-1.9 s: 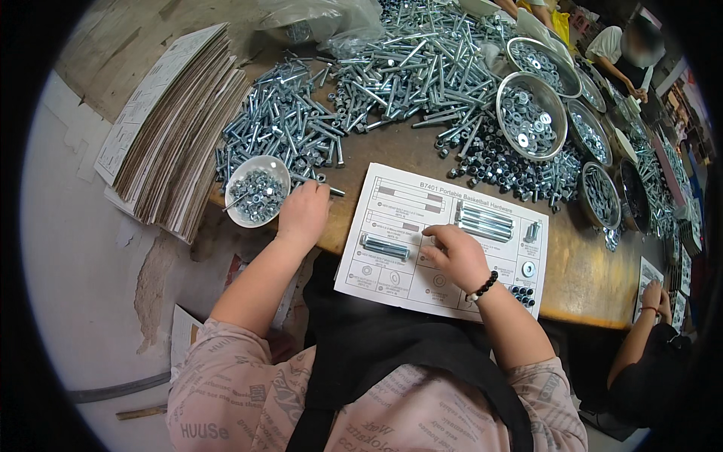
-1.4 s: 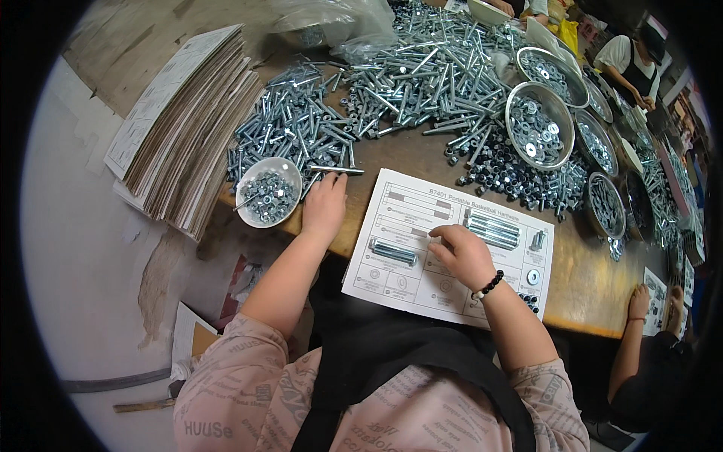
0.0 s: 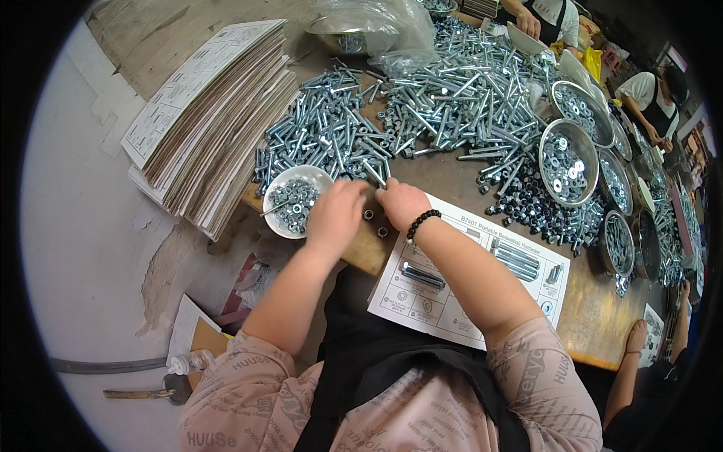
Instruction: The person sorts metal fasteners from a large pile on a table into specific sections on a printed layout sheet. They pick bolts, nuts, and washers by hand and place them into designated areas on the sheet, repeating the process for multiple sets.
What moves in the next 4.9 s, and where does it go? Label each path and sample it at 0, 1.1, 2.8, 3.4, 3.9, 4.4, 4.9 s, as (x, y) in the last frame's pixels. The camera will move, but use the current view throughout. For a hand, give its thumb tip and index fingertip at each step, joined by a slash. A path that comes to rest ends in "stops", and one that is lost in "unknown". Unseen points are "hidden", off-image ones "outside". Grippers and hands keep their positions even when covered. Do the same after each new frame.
four large silver nuts: (376, 221) (389, 200) (471, 278) stops
small silver nut: hidden hidden hidden hidden (348, 215) (398, 292) (398, 294)
left hand: (361, 197)/(363, 188) (360, 227)/(359, 207) (436, 248)/(440, 218) (306, 206)/(308, 198) (344, 223)/(352, 209) (396, 301)/(405, 287) (395, 269)/(400, 253)
right hand: (389, 203)/(387, 201) (397, 210)/(395, 197) (478, 294)/(487, 270) (479, 289)/(485, 271) (504, 283)/(509, 269) (507, 286)/(512, 271) (532, 281)/(537, 268)

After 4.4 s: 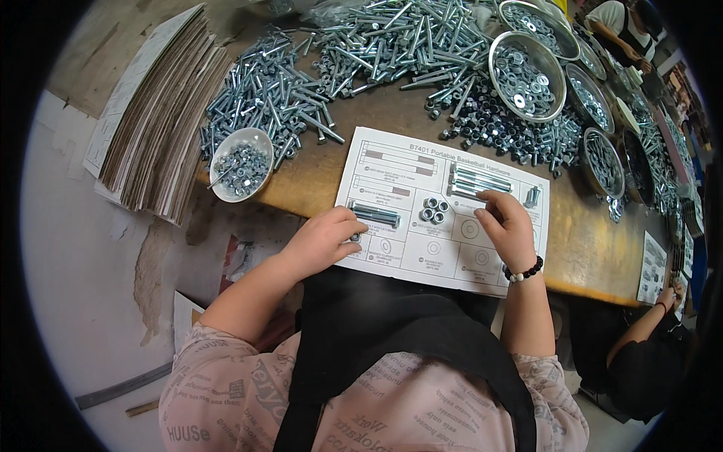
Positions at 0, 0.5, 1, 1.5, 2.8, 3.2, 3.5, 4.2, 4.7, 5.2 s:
printed hardware layout sheet: (443, 212) (443, 212) (443, 212) (443, 212) (443, 212) (443, 212) (443, 212) (442, 217) (443, 217) (497, 235)
pair of medium silver bolts: (375, 215) (375, 215) (375, 215) (375, 215) (375, 215) (375, 215) (375, 215) (375, 215) (379, 218) (451, 233)
four large silver nuts: (434, 210) (434, 210) (434, 210) (434, 210) (434, 210) (434, 210) (434, 210) (434, 210) (436, 213) (498, 229)
small silver nut: (355, 237) (354, 239) (354, 239) (354, 239) (354, 239) (354, 239) (354, 239) (354, 239) (356, 241) (427, 257)
stack of silver washers: hidden hidden hidden (519, 95) (468, 218) (472, 249) (472, 256) (472, 254) (474, 254) (525, 270)
left hand: (356, 247)/(362, 231) (347, 213)/(348, 195) (328, 167)/(332, 158) (332, 171)/(337, 164) (465, 229)/(492, 203) (471, 253)/(486, 244) (468, 257)/(482, 251) (346, 141)/(350, 124) (348, 139)/(358, 123) (408, 154)/(421, 133)
right hand: (477, 215)/(480, 198) (507, 207)/(510, 192) (544, 151)/(547, 138) (519, 99)/(522, 90) (485, 219)/(467, 210) (559, 237)/(551, 227) (563, 250)/(555, 241) (532, 293)/(538, 275) (532, 292)/(538, 274) (565, 299)/(566, 287)

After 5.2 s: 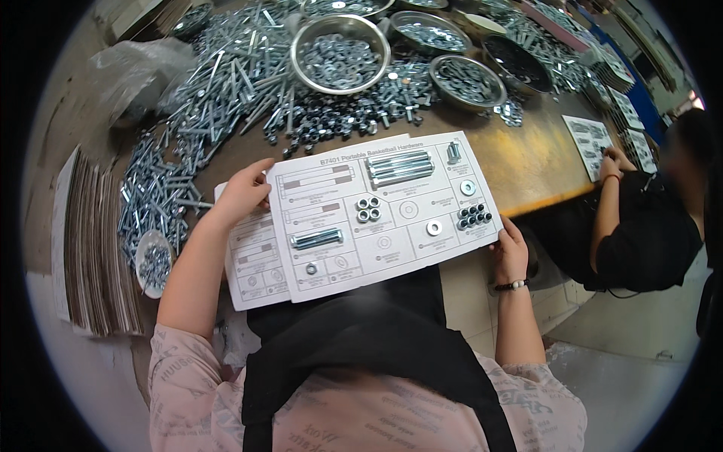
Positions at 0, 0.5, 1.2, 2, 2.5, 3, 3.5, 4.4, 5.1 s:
printed hardware layout sheet: (387, 211) (478, 200) (512, 195) (515, 184) stops
pair of medium silver bolts: (317, 238) (435, 215) (483, 202) stops
four large silver nuts: (367, 209) (471, 194) (509, 183) stops
small silver nut: (311, 269) (429, 242) (481, 228) hidden hidden hidden hidden hidden hidden
stack of silver washers: (434, 227) (515, 215) (544, 201) stops
short silver bolts: hidden hidden hidden hidden (414, 110) (403, 131) (396, 160) (397, 159) hidden
left hand: (266, 188)/(272, 163) (384, 166)/(381, 143) (436, 174)/(431, 145) (310, 190)/(307, 169) (311, 188)/(307, 169) (310, 188)/(307, 169) (309, 187)/(307, 167) (397, 175)/(388, 173) (305, 154)/(305, 143)
right hand: (500, 229)/(497, 216) (558, 223)/(558, 216) (581, 210)/(584, 207) (410, 125)/(420, 108) (414, 119)/(422, 111) (407, 137)/(413, 130) (406, 164)/(406, 151) (405, 156)/(403, 150) (377, 138)/(374, 134)

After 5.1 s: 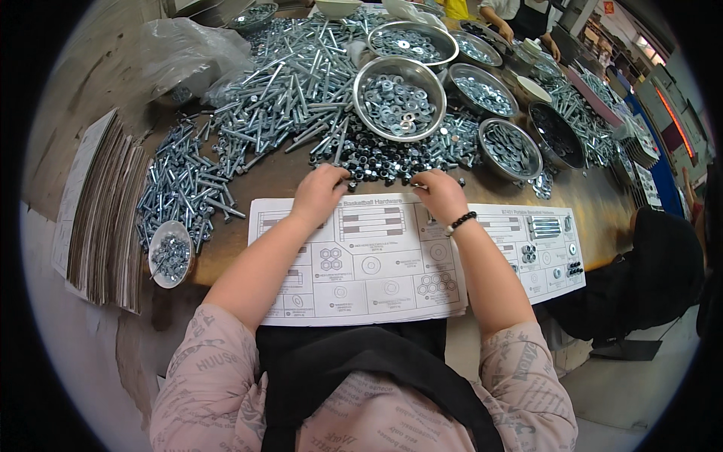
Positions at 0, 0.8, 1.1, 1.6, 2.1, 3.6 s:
handful of black lock nuts: (346, 182) (344, 174) (330, 182) (332, 178) (344, 218) (430, 288)
handful of black lock nuts: (415, 184) (370, 184) (357, 186) (345, 187) (417, 234) (445, 286)
left hand: (347, 188)/(348, 177) (340, 184)/(344, 173) (329, 188)/(333, 178) (327, 187)/(330, 177) (349, 228)/(350, 217) (318, 175)/(323, 163)
right hand: (418, 188)/(415, 183) (371, 189)/(371, 183) (364, 185)/(365, 184) (351, 191)/(345, 185) (417, 240)/(413, 231) (394, 203)/(390, 196)

